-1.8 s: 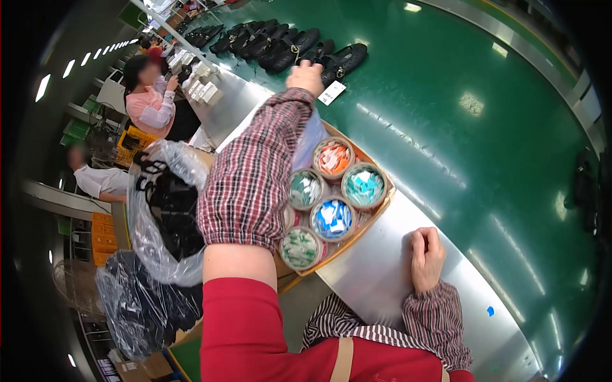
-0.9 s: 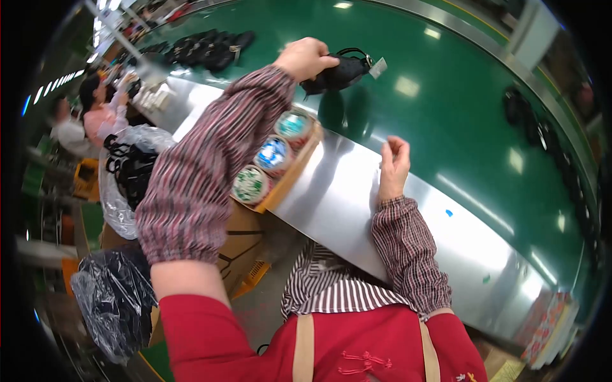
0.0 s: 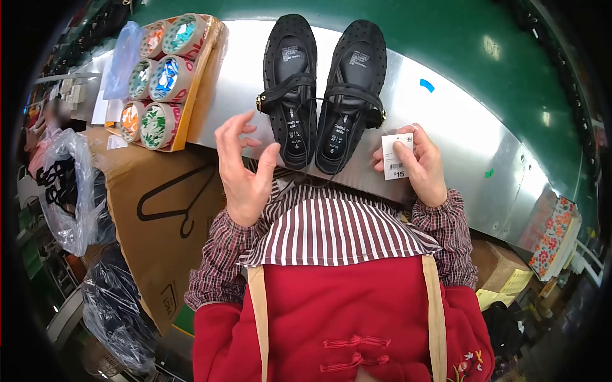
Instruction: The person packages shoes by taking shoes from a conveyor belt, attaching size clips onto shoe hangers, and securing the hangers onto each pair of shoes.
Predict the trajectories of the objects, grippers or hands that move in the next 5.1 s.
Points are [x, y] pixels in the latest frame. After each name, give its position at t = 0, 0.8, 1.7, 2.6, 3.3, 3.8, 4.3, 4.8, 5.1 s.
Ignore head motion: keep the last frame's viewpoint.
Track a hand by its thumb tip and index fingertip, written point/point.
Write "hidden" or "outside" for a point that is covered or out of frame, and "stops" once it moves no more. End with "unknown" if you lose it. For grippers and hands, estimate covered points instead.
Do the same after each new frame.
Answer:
pair of black strap shoes with tag: [321, 95] [329, 91] [306, 82] stops
black plastic shoe hanger: hidden hidden hidden [43, 230] [30, 204] [117, 232] [171, 182] [186, 186] [189, 185]
black plastic shoe hanger: hidden hidden hidden hidden [75, 159] [79, 189] [86, 216] stops
left hand: [278, 145]/[248, 110] [275, 125]/[259, 86] [248, 142]/[228, 103] [32, 237]/[35, 226] unknown
right hand: [395, 144]/[391, 138] [399, 155]/[399, 139] [371, 111]/[367, 81] [370, 42]/[360, 34] [213, 125]/[206, 119] [160, 261]/[156, 232] [199, 177]/[198, 156] [133, 121]/[131, 117] [133, 126]/[131, 120]

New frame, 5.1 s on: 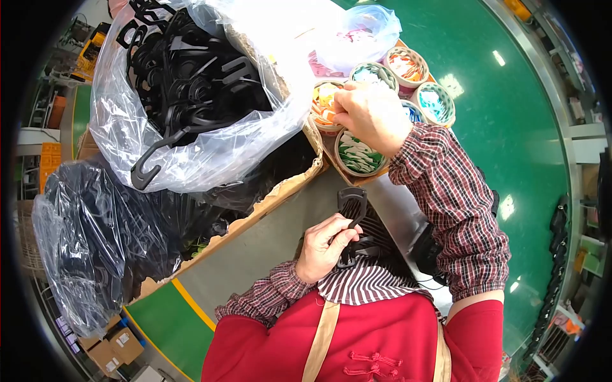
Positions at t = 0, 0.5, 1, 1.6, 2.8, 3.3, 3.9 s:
black plastic shoe hanger: [353, 230] [355, 231] [357, 234] hidden [438, 278] [453, 290] [453, 256]
light orange size clip: hidden hidden [336, 105] [340, 98] [470, 229] [476, 245] [471, 190]
right hand: [338, 114]/[346, 109] [329, 106]/[330, 103] [334, 98]/[335, 94] [344, 93]/[340, 84] [490, 260]/[492, 252] [484, 273]/[491, 262] [425, 304]/[462, 278]

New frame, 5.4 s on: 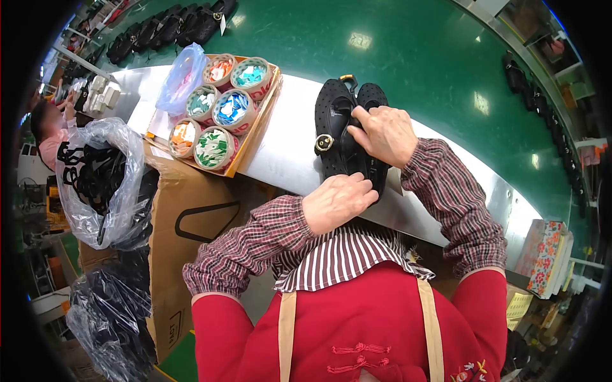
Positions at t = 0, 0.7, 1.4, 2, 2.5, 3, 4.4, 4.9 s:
pair of black strap shoes with tag: [351, 138] [348, 147] [348, 144] [448, 24] stops
light orange size clip: [346, 77] [361, 73] [358, 69] [358, 69] [358, 69] [358, 69] hidden hidden
pair of black strap shoes with tag: [206, 24] [206, 24] [206, 24] [206, 24] [206, 24] hidden [219, 16] [308, 35]
left hand: [359, 205]/[367, 199] [349, 209]/[364, 201] [345, 207]/[366, 194] [337, 204]/[323, 181] [322, 198]/[310, 177] [318, 195]/[311, 174] [301, 150]/[292, 134] [291, 150]/[285, 133]
right hand: [353, 129]/[361, 117] [351, 129]/[361, 115] [397, 112]/[403, 99] [410, 190]/[428, 164] [404, 198]/[427, 174] [403, 191]/[426, 161] [199, 43]/[207, 33] [289, 66]/[310, 54]

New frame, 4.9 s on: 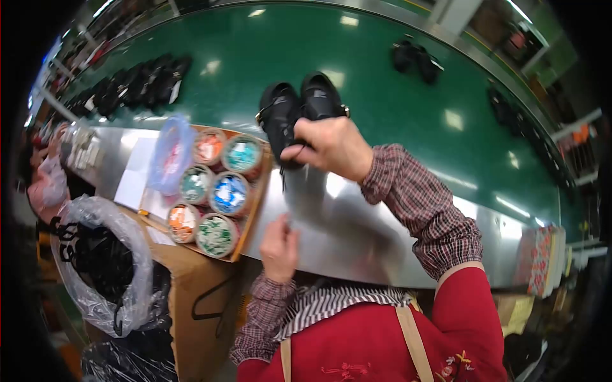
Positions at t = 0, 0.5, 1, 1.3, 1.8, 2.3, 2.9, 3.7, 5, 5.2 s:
pair of black strap shoes with tag: [302, 117] [345, 222] [344, 223] [344, 224] [341, 223] stops
black plastic shoe hanger: hidden hidden hidden hidden hidden hidden [123, 298] [278, 324] [274, 269] [277, 265]
left hand: [293, 230]/[286, 215] [315, 241]/[299, 222] [317, 239]/[298, 220] [316, 240]/[298, 220] [314, 241]/[297, 221] [259, 298]/[254, 286] [131, 307]/[121, 304] [248, 356]/[253, 347] [262, 269]/[266, 265] [269, 269]/[273, 267]
right hand: [287, 156]/[307, 141] [377, 279]/[382, 260] [399, 245]/[399, 215] [395, 243]/[401, 221] [400, 248]/[420, 224] [410, 250]/[415, 229] [408, 230]/[409, 229] [320, 326]/[311, 310] [209, 138]/[208, 135] [211, 139]/[211, 134]

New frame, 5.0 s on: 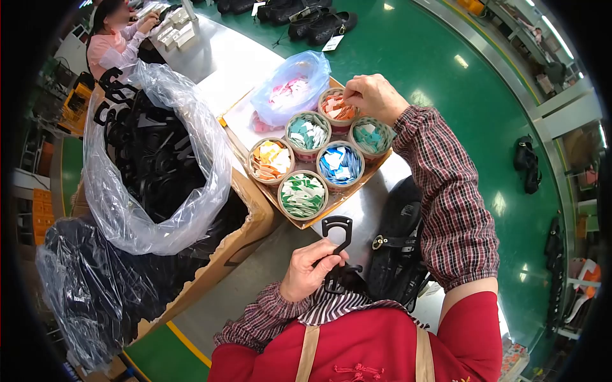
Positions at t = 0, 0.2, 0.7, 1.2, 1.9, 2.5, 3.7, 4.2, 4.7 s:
pair of black strap shoes with tag: [402, 244] [402, 244] [402, 244] [402, 244] [402, 244] [402, 244] [410, 247] stops
black plastic shoe hanger: [337, 258] [343, 259] [373, 262] [405, 302] [411, 300] [407, 283] [429, 220] stops
dark orange size clip: hidden [343, 102] [386, 216] [418, 276] [434, 248] [415, 213] [441, 165] stops
left hand: [340, 257]/[345, 255] [347, 260]/[348, 260] [371, 239]/[380, 243] [421, 284]/[417, 284] [417, 296]/[416, 299] [415, 263]/[415, 271] [394, 306]/[404, 303] [386, 296]/[385, 271] [380, 282]/[371, 258]
right hand: [349, 100]/[348, 96] [350, 102]/[351, 98] [409, 238]/[413, 238] [437, 287]/[439, 278] [453, 265]/[453, 260] [415, 317]/[444, 282] [415, 224]/[433, 214] [454, 279]/[470, 264] [436, 296]/[441, 287]

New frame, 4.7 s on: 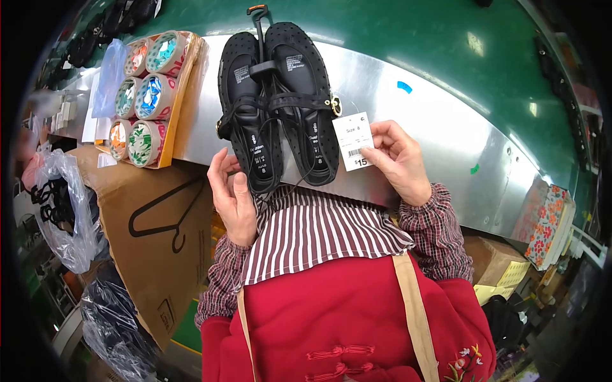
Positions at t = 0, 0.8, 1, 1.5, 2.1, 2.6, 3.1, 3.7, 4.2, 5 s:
pair of black strap shoes with tag: [277, 107] [289, 100] [350, 2] outside stops
black plastic shoe hanger: [263, 70] [266, 60] outside hidden hidden hidden hidden hidden hidden hidden
pair of black strap shoes with tag: [139, 11] [139, 11] [139, 11] [139, 11] outside [243, 116] [256, 115] [258, 110] [265, 114] [241, 117]
left hand: [240, 171]/[223, 149] [220, 173]/[213, 148] [222, 160]/[208, 139] [227, 127]/[206, 101] [222, 123]/[206, 104] [207, 150]/[200, 124] [202, 143]/[204, 124] [202, 143]/[203, 124] [173, 182]/[159, 155] [70, 207]/[64, 209]
right hand: [362, 149]/[364, 133] [267, 196]/[286, 178] [292, 59]/[315, 33] [137, 11]/[137, 0] [145, 19]/outside [269, 191]/[274, 181] [343, 129]/[361, 89] [352, 132]/[347, 117] [366, 148]/[364, 141] [309, 101]/[310, 108]

